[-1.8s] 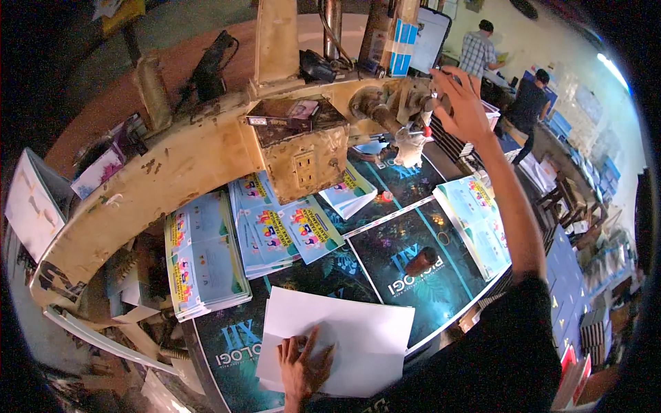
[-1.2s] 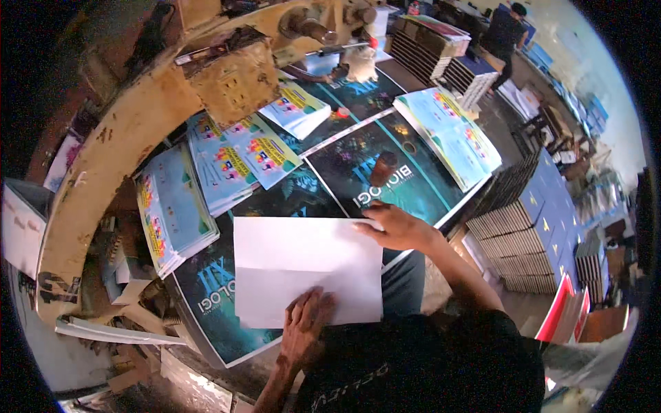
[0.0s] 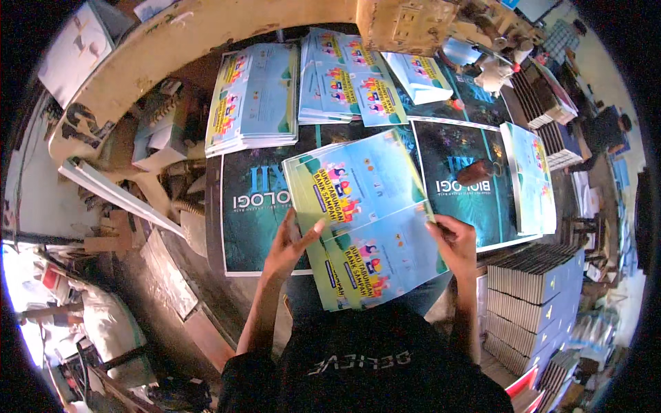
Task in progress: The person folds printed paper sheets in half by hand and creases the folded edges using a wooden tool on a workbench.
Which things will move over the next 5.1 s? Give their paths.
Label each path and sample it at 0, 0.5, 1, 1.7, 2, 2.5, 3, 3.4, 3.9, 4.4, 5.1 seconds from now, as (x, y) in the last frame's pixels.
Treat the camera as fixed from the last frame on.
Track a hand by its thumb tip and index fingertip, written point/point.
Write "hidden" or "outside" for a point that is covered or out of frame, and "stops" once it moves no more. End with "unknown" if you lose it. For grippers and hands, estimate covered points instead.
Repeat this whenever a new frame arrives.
blue printed cover sheet: (355, 223) (285, 238) (276, 247) (210, 183) (250, 165) (244, 91) (267, 91) stops
blue printed cover sheet: (367, 218) (399, 204) (394, 197) (390, 200) (388, 200) (381, 199) (383, 203) (394, 210) (383, 204) (376, 195) (407, 221)
left hand: (321, 224)/(309, 203) (248, 243)/(230, 218) (257, 316)/(275, 301) (214, 247)/(214, 229) (233, 215)/(233, 205) (238, 126)/(230, 113) (264, 160)/(247, 142) (342, 197)/(306, 158) (359, 209)/(363, 187) (385, 224)/(382, 202) (413, 267)/(418, 180)
right hand: (432, 226)/(434, 219) (450, 215)/(455, 202) (445, 208)/(449, 194) (442, 213)/(450, 198) (437, 216)/(447, 201) (432, 214)/(441, 199) (436, 216)/(448, 199) (439, 225)/(443, 214) (413, 229)/(414, 213) (414, 238)/(416, 220) (427, 226)/(433, 211)

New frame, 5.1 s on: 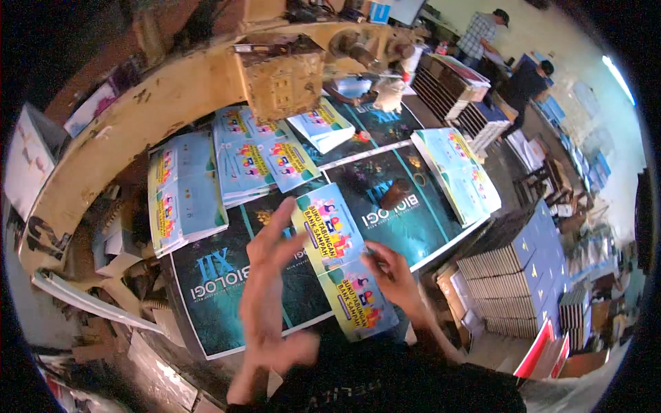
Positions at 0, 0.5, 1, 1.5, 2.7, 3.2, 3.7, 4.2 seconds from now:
blue printed cover sheet: (343, 263) (336, 269) (321, 257) (324, 257) (454, 167) hidden hidden hidden
left hand: (337, 313)/(308, 242) (333, 315)/(316, 250) (303, 255)/(302, 249) (330, 267)/(321, 253) (299, 224)/(299, 222) (299, 223)/(299, 219) (302, 226)/(302, 220) (304, 227)/(302, 221)
right hand: (363, 260)/(364, 245) (358, 265)/(364, 244) (363, 251)/(361, 244) (333, 302)/(346, 242) (431, 183)/(452, 172) (433, 186)/(449, 180) (437, 186)/(453, 177) (437, 183)/(453, 182)

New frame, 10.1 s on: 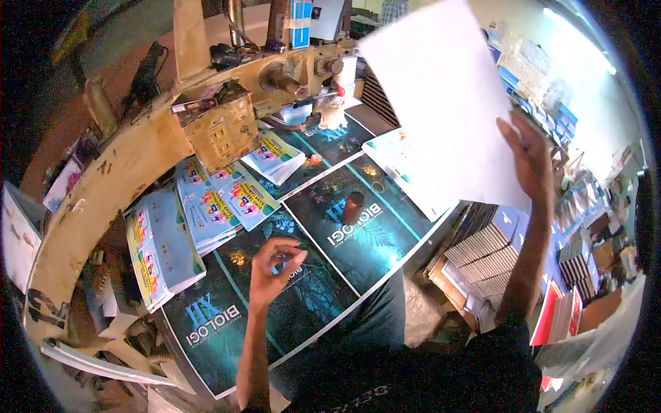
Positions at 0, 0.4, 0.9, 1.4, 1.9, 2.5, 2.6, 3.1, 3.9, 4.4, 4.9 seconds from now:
bunch of blue printed cover sheets: (449, 108) (284, 228) (275, 287) (207, 268) (288, 297) (277, 310) (283, 311) (279, 309) (300, 317) stops
left hand: (302, 257)/(294, 244) (266, 298)/(249, 278) (268, 334)/(273, 328) (234, 338)/(220, 323) (306, 342)/(274, 306) (231, 338)/(212, 328) (228, 339)/(213, 332) (229, 350)/(217, 345) (288, 384)/(260, 355) (285, 385)/(261, 355) (264, 374)/(250, 352)
right hand: (501, 125)/(504, 116) (387, 230)/(376, 202) (309, 319)/(277, 288) (309, 289)/(298, 280) (337, 288)/(338, 276) (329, 288)/(337, 276) (329, 291)/(337, 281) (338, 292)/(336, 277) (343, 300)/(346, 289) (381, 321)/(352, 294) (375, 303)/(349, 290)

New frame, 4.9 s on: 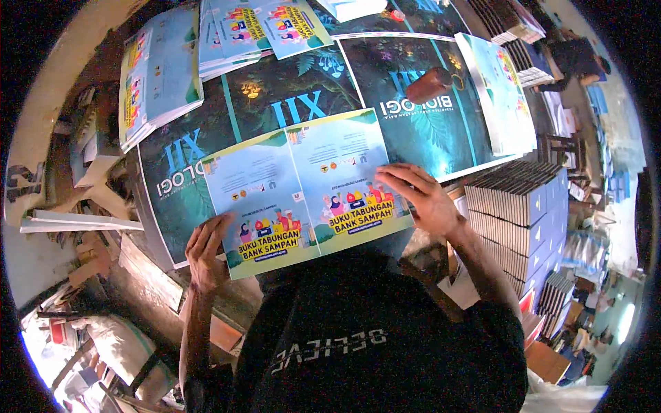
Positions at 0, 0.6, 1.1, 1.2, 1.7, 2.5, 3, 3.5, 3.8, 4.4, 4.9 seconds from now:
bunch of blue printed cover sheets: (304, 192) (302, 183) (296, 156) (296, 154) (290, 157) (279, 156) (288, 151) (295, 160) (292, 156) stops
brown wooden creasing tool: (428, 85) (428, 85) (428, 85) (428, 85) (428, 85) (329, 161) (345, 161) (349, 172) (360, 168) (380, 160) (402, 159)
left hand: (239, 246)/(230, 215) (236, 220)/(222, 205) (242, 194)/(197, 147) (248, 188)/(205, 123) (309, 127)/(300, 87) (287, 124)/(262, 85) (306, 124)/(288, 86) (326, 134)/(316, 93) (340, 127)/(332, 86) (358, 132)/(348, 87) (362, 128)/(350, 88)
right hand: (400, 206)/(379, 178) (382, 180)/(384, 166) (356, 162)/(379, 118) (357, 161)/(374, 117) (369, 140)/(394, 89) (314, 101)/(343, 171) (326, 111)/(353, 169) (336, 131)/(351, 177) (349, 136)/(347, 149) (375, 115)/(387, 162) (414, 115)/(412, 163)

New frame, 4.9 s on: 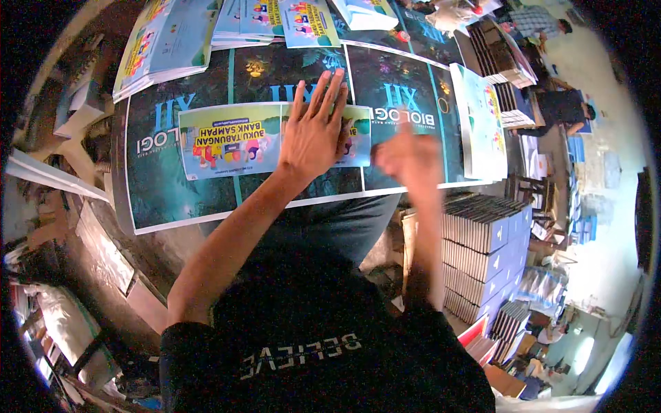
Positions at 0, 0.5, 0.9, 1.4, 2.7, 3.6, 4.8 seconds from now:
bunch of blue printed cover sheets: (279, 137) (276, 134) (268, 136) (278, 132) (274, 139) (279, 107) (220, 130)
brown wooden creasing tool: (382, 157) (330, 132) (222, 167) (219, 167) (416, 131) (428, 115) hidden
left hand: (347, 127)/(344, 88) (352, 130)/(348, 91) (340, 119)/(324, 77) (320, 100)/(300, 68) (296, 151)/(275, 121) (232, 121)/(236, 105) (186, 153)/(201, 139)
right hand: (402, 117)/(391, 161) (336, 81)/(352, 141) (204, 128)/(229, 159) (220, 131)/(236, 87) (434, 92)/(426, 119) (343, 154)/(334, 123) (364, 138)/(353, 124)

